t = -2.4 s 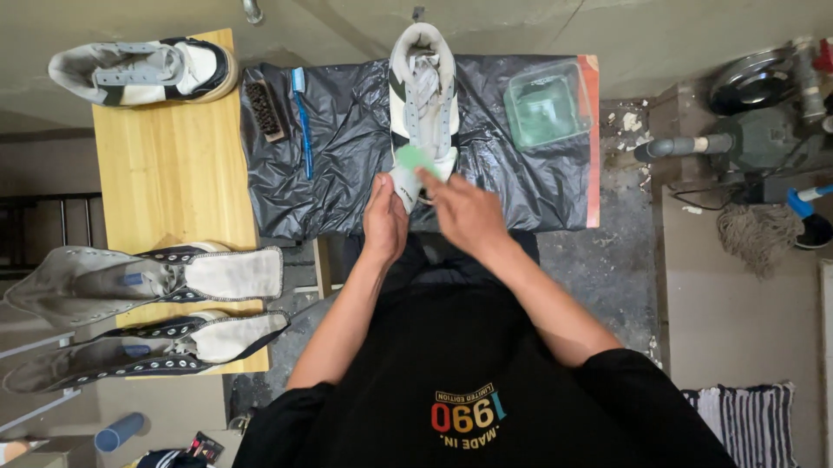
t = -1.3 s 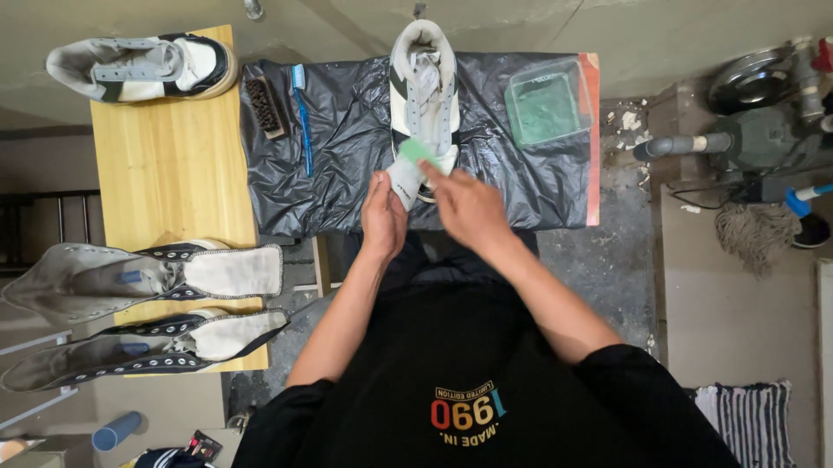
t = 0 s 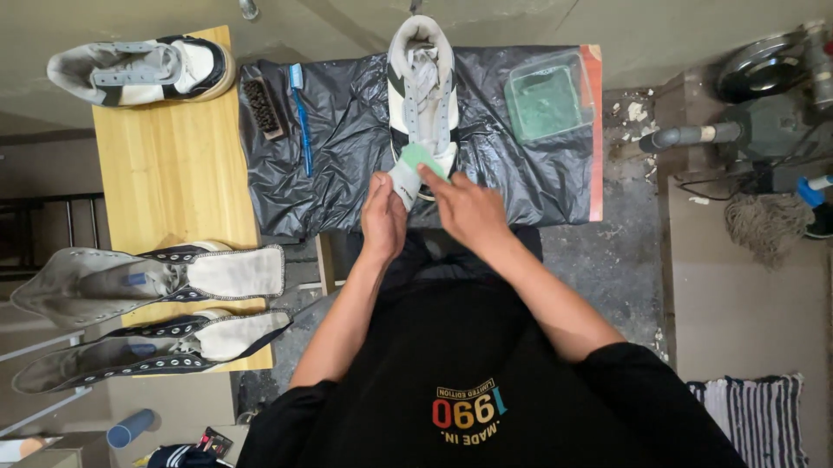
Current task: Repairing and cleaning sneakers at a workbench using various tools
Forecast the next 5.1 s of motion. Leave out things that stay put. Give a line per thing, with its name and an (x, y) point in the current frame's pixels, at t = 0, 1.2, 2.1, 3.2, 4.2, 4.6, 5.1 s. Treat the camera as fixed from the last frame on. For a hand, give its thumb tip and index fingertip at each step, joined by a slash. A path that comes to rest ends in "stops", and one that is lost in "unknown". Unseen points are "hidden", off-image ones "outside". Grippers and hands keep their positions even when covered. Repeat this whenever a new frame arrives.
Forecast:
green plastic scrub brush: (422, 160) (433, 156) (413, 180) (410, 170) (442, 149) (429, 162) (429, 158)
left hand: (384, 179)/(390, 184) (384, 173)/(390, 161) (383, 175)/(392, 168) (379, 172)/(392, 168) (382, 171)/(392, 168) (383, 168)/(394, 161) (381, 166)/(395, 157)
right hand: (441, 195)/(418, 172) (447, 190)/(428, 169) (429, 211)/(408, 189) (425, 203)/(406, 190) (452, 183)/(433, 159) (439, 200)/(424, 172) (440, 196)/(426, 173)

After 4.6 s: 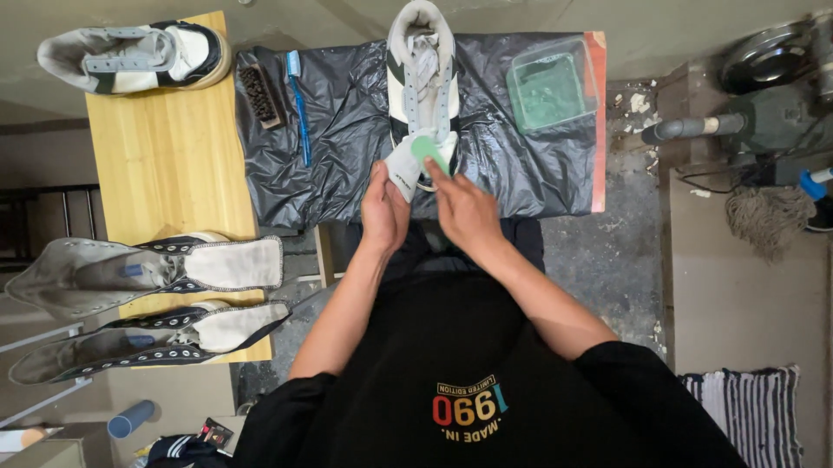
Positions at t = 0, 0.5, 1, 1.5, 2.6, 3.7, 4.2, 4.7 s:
green plastic scrub brush: (429, 152) (430, 148) (438, 144) (439, 141) (436, 143) (419, 163) (412, 161) (410, 162)
right hand: (440, 191)/(425, 162) (441, 187)/(427, 164) (446, 182)/(432, 158) (449, 177)/(438, 154) (447, 180)/(428, 159) (430, 199)/(422, 195) (423, 196)/(413, 189) (421, 198)/(412, 190)

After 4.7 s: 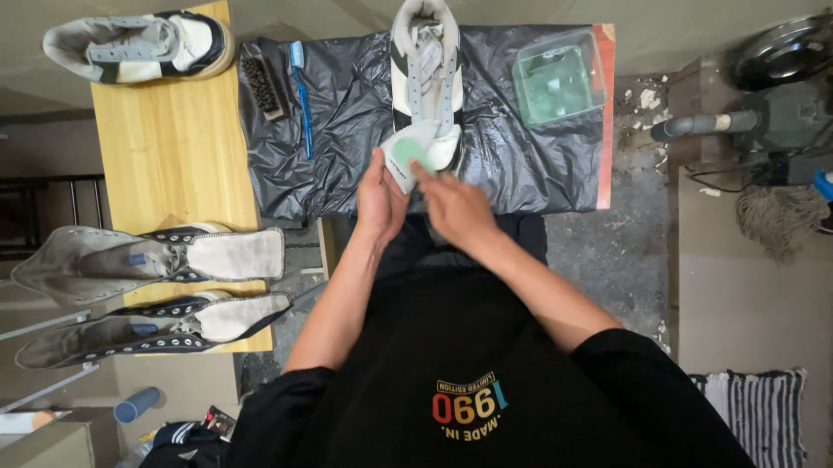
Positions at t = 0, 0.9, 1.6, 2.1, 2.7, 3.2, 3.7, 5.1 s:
white and black low-top sneaker: (427, 83) (427, 85) (427, 85) (435, 97) (433, 95) (436, 92) (422, 91) (428, 100)
green plastic scrub brush: (413, 156) (445, 122) (409, 169) (483, 131) (463, 35) (475, 31) (430, 33) (463, 44)
left hand: (375, 144)/(399, 136) (374, 139)/(403, 130) (375, 143)/(401, 138) (452, 86)/(430, 85) (448, 50)/(438, 43) (454, 53)/(447, 44) (382, 17)/outside (430, 119)/(388, 68)
right hand: (424, 193)/(415, 185) (455, 158)/(441, 135) (418, 202)/(410, 196) (482, 153)/(488, 131) (451, 49)/(446, 46) (467, 64)/(458, 46) (453, 74)/(431, 17) (444, 86)/(478, 52)

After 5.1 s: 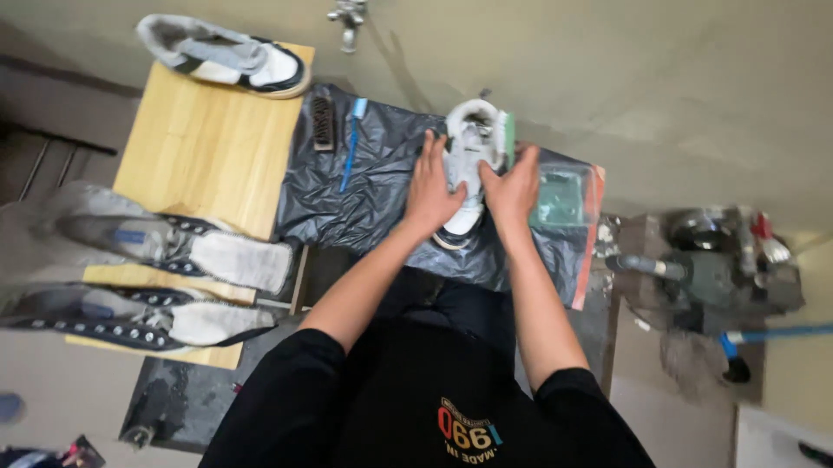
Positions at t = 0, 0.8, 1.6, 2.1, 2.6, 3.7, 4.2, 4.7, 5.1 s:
white and black low-top sneaker: (470, 172) (466, 172) (431, 145) (187, 134) (189, 132) (197, 135) stops
white and black low-top sneaker: (224, 57) (224, 57) (224, 57) (224, 57) (224, 57) (224, 57) (242, 67) (185, 37) (205, 121)
green plastic scrub brush: (508, 140) (508, 154) (487, 227) (282, 128) (274, 121) (360, 155) (410, 187) (370, 170) (355, 136)
left hand: (462, 187)/(443, 137) (456, 183)/(431, 149) (413, 154)/(385, 126) (192, 155)/(144, 151) (194, 152)/(151, 151) (126, 42)/(129, 45) (230, 17)/(208, 53) outside (146, 83)/(147, 99)
right hand: (483, 166)/(517, 150) (478, 172)/(523, 153) (466, 233)/(477, 247) (274, 157)/(283, 161) (268, 145)/(274, 146) (369, 178)/(367, 162) (417, 201)/(415, 193) (377, 192)/(377, 167) (344, 145)/(356, 133)

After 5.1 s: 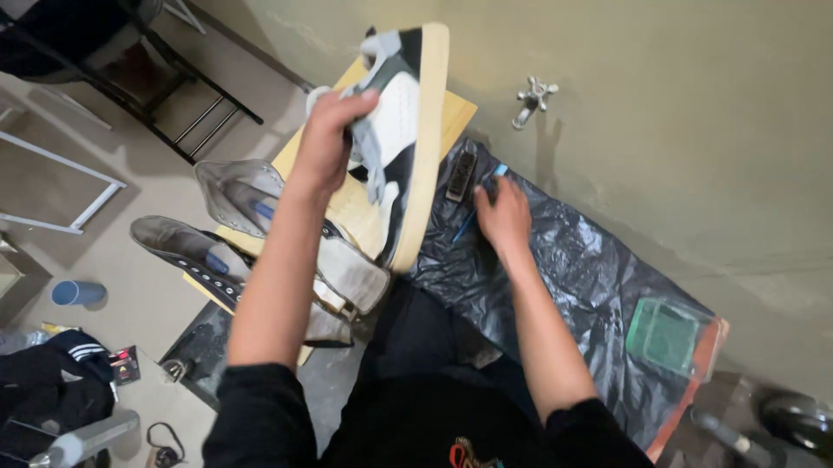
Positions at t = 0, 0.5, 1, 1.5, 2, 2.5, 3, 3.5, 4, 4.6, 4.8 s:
white and black low-top sneaker: (397, 140) (398, 281) (436, 281) (527, 277) (589, 289) (597, 297) (608, 283) (608, 283) (608, 283) (575, 279) (577, 278)
green plastic scrub brush: (492, 186) (501, 212) (498, 197) (495, 204) (493, 212) stops
wooden brush with dark bristles: (461, 175) (461, 175) (461, 175) (461, 175) (461, 175) (461, 175) (452, 149) (499, 151) (614, 326) (676, 326) (672, 320)
left hand: (378, 102)/(369, 112) (363, 253)/(369, 242) (410, 256)/(415, 250) (546, 269)/(529, 260) (614, 287)/(602, 278) (600, 266)/(596, 244) (457, 167)/(440, 157) (501, 169)/(489, 126) (613, 342)/(614, 293) (561, 352)/(575, 298) (562, 350)/(570, 295)
right hand: (479, 191)/(493, 183) (499, 230)/(507, 230) (492, 209)/(507, 194) (539, 301)/(537, 275) (563, 320)/(594, 305) (550, 330)/(590, 310) (556, 370)/(571, 353) (575, 356)/(575, 339) (600, 349)/(621, 317) (674, 349)/(689, 327) (673, 347)/(683, 328)

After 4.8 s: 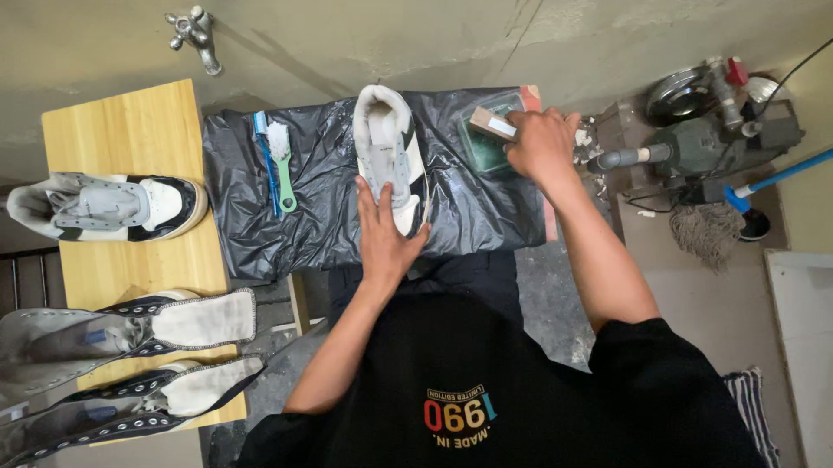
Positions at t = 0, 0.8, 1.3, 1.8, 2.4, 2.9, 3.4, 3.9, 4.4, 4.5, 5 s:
white and black low-top sneaker: (392, 161) (354, 168) (371, 170) (396, 167) (390, 160) (392, 157) (391, 166) (400, 159) (394, 164) stops
wooden brush with dark bristles: (496, 126) (512, 114) (520, 120) (524, 119) (409, 161) (392, 199) (427, 114) (367, 245) (428, 105) (419, 128) (390, 189)
left hand: (426, 229)/(387, 184) (373, 229)/(341, 198) (371, 230)/(346, 201) (396, 232)/(370, 208) (390, 228)/(369, 206) (392, 231)/(370, 208) (389, 227)/(369, 208) (394, 244)/(368, 214) (387, 227)/(369, 207) stops
right hand: (510, 147)/(507, 125) (509, 146)/(523, 117) (516, 133)/(528, 101) (531, 110)/(523, 90) (393, 186)/(397, 160) (378, 219)/(382, 192) (404, 128)/(419, 113) (347, 261)/(357, 241) (409, 120)/(422, 108) (397, 144)/(410, 127) (369, 210)/(382, 183)

